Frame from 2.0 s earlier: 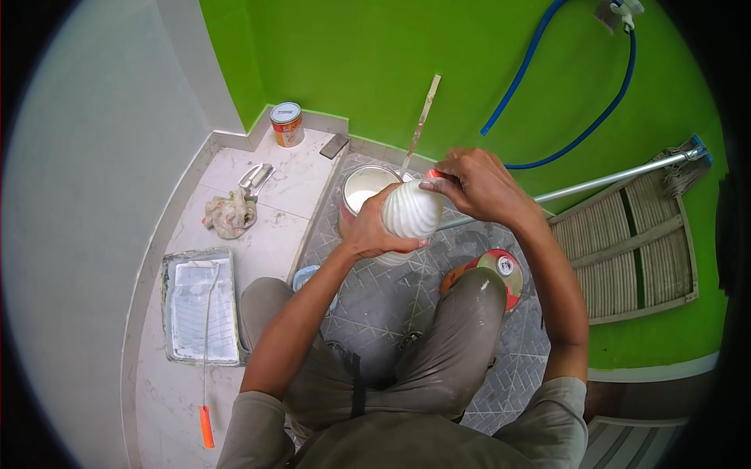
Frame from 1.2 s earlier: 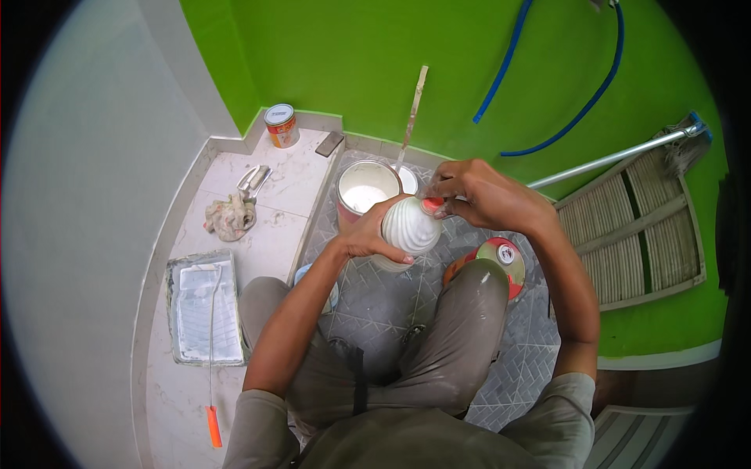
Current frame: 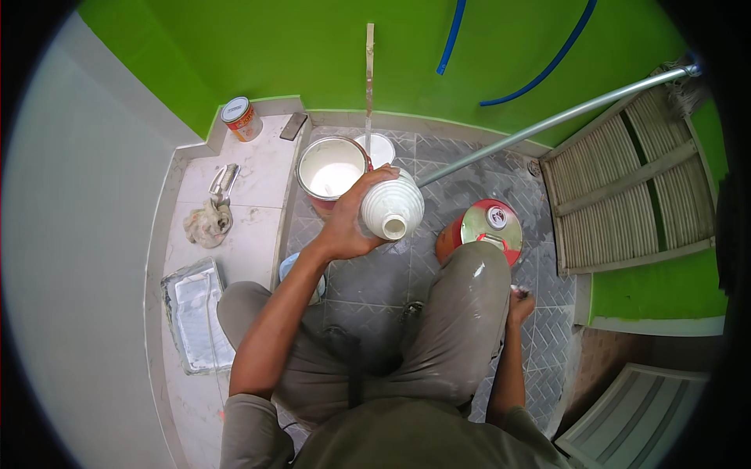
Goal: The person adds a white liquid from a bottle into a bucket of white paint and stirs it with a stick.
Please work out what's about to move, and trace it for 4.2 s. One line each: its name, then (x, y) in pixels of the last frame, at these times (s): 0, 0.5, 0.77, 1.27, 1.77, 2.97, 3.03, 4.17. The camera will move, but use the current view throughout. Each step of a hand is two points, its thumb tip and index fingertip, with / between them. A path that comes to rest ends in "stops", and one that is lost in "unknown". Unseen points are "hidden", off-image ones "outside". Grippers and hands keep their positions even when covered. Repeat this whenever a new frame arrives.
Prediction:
white ribbed plastic bottle: (392, 208) (399, 229) (407, 238) (400, 240) (400, 240) (387, 254) stops
left hand: (395, 236)/(393, 171) (399, 249)/(391, 203) (403, 257)/(399, 213) (408, 263)/(393, 215) (406, 263)/(391, 216) (385, 283)/(371, 228) (382, 285)/(369, 229) (360, 255)/(358, 245)
right hand: (510, 286)/(517, 286) (502, 299)/(508, 294) (508, 261)/(513, 248) (500, 249)/(504, 235) (499, 246)/(502, 233) (424, 200)/(422, 185) (420, 201)/(418, 188) (418, 206)/(417, 199)

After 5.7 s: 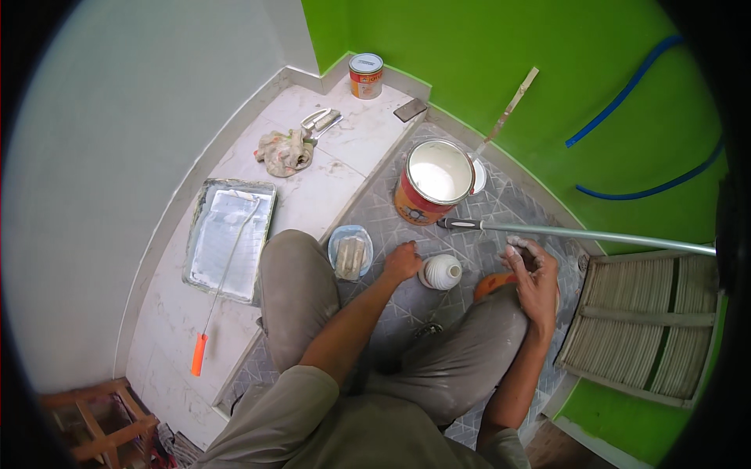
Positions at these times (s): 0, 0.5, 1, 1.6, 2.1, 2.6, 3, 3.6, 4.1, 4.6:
white ribbed plastic bottle: (440, 272) (440, 272) (440, 272) (440, 272) (440, 272) (440, 272) (443, 270) (447, 273) (403, 186) (378, 111)
left hand: (412, 253)/(412, 245) (408, 240)/(408, 237) (406, 241)/(406, 239) (406, 240)/(405, 238) (396, 240)/(397, 232) (404, 272)/(403, 258) (414, 303)/(437, 250) (442, 294)/(443, 250) (385, 216)/(393, 155) (403, 141)/(357, 85)
right hand: (508, 246)/(507, 239) (503, 247)/(503, 240) (501, 247)/(501, 240) (500, 247)/(500, 239) (501, 248)/(501, 240) (503, 244)/(502, 234) (503, 245)/(502, 235) (505, 243)/(504, 237) (509, 232)/(508, 225) (520, 229)/(521, 221)

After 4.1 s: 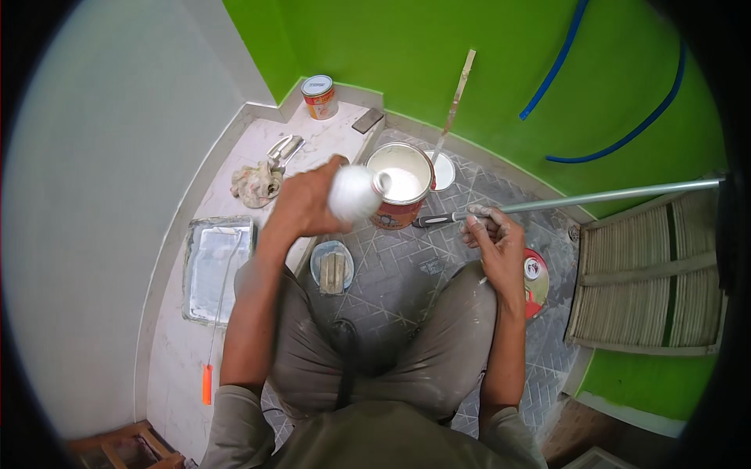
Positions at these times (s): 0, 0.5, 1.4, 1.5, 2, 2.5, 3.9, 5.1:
white ribbed plastic bottle: (354, 193) (295, 136) (282, 131) (285, 136) (292, 132) (299, 127) stops
left hand: (345, 224)/(343, 167) (341, 152)/(294, 111) (314, 152)/(279, 123) (310, 160)/(280, 128) (306, 171)/(284, 137) (319, 168)/(297, 132) stops
right hand: (469, 216)/(468, 210) (480, 211)/(482, 203) (401, 183)/(393, 181) (401, 187)/(391, 183) (398, 193)/(392, 191) (403, 192)/(405, 187) stops

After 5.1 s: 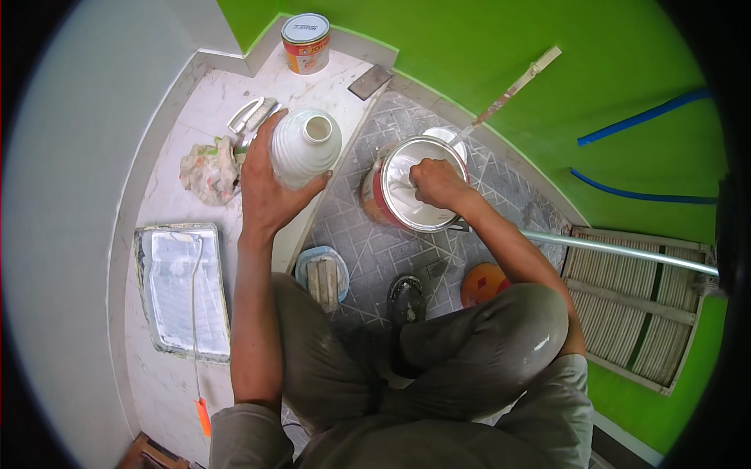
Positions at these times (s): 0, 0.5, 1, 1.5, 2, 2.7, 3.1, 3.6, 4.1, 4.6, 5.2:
paint-coated plastic scoop: (404, 186) (400, 178) (399, 177) hidden hidden hidden hidden hidden (396, 172) (401, 177) (420, 177)
left hand: (316, 170)/(282, 111) (317, 173)/(282, 112) (313, 172)/(279, 114) (310, 172)/(275, 114) (313, 172)/(277, 114) (312, 172)/(276, 114) (312, 171)/(276, 113) (311, 172)/(277, 114) (312, 175)/(276, 115) (316, 181)/(279, 114) (335, 175)/(289, 94)
right hand: (416, 186)/(415, 179) (412, 182)/(412, 175) (408, 184)/(408, 174) (410, 185)/(403, 179) (407, 182)/(403, 173) (401, 178)/(401, 176) (398, 173)/(399, 171) (399, 166)/(398, 163) (397, 168)/(399, 166) (414, 170)/(411, 164) (443, 177)/(437, 172)

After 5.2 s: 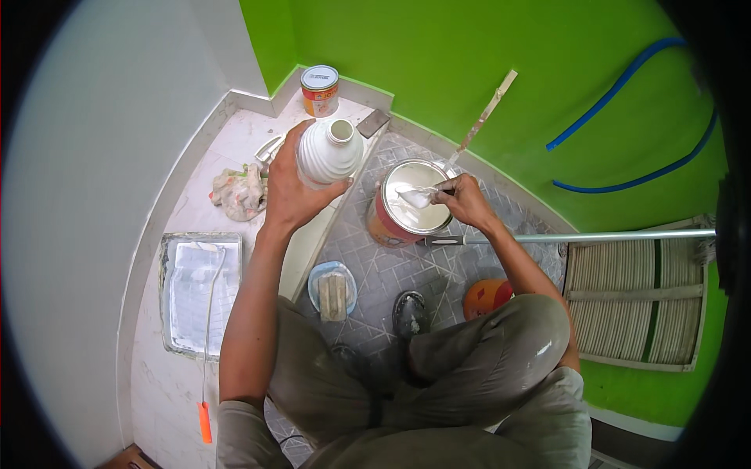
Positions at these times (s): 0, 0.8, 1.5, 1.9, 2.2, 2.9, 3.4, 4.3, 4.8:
white ribbed plastic bottle: (329, 152) (327, 171) (367, 177) (382, 177) (391, 175) (400, 173) stops
paint-coated plastic scoop: (417, 197) (402, 185) (448, 164) (469, 158) (474, 157) (469, 153) (468, 151) (466, 140) (465, 138)
left hand: (346, 177)/(314, 119) (340, 197)/(313, 140) (369, 206)/(354, 147) (379, 206)/(366, 150) (386, 205)/(372, 148) (395, 204)/(380, 145) stops
right hand: (435, 194)/(431, 192) (417, 188)/(413, 189) (465, 162)/(465, 166) (487, 152)/(492, 158) (494, 150)/(500, 149) (490, 142)/(496, 134) (490, 137)/(494, 128) (493, 123)/(487, 109) (492, 119)/(484, 107)

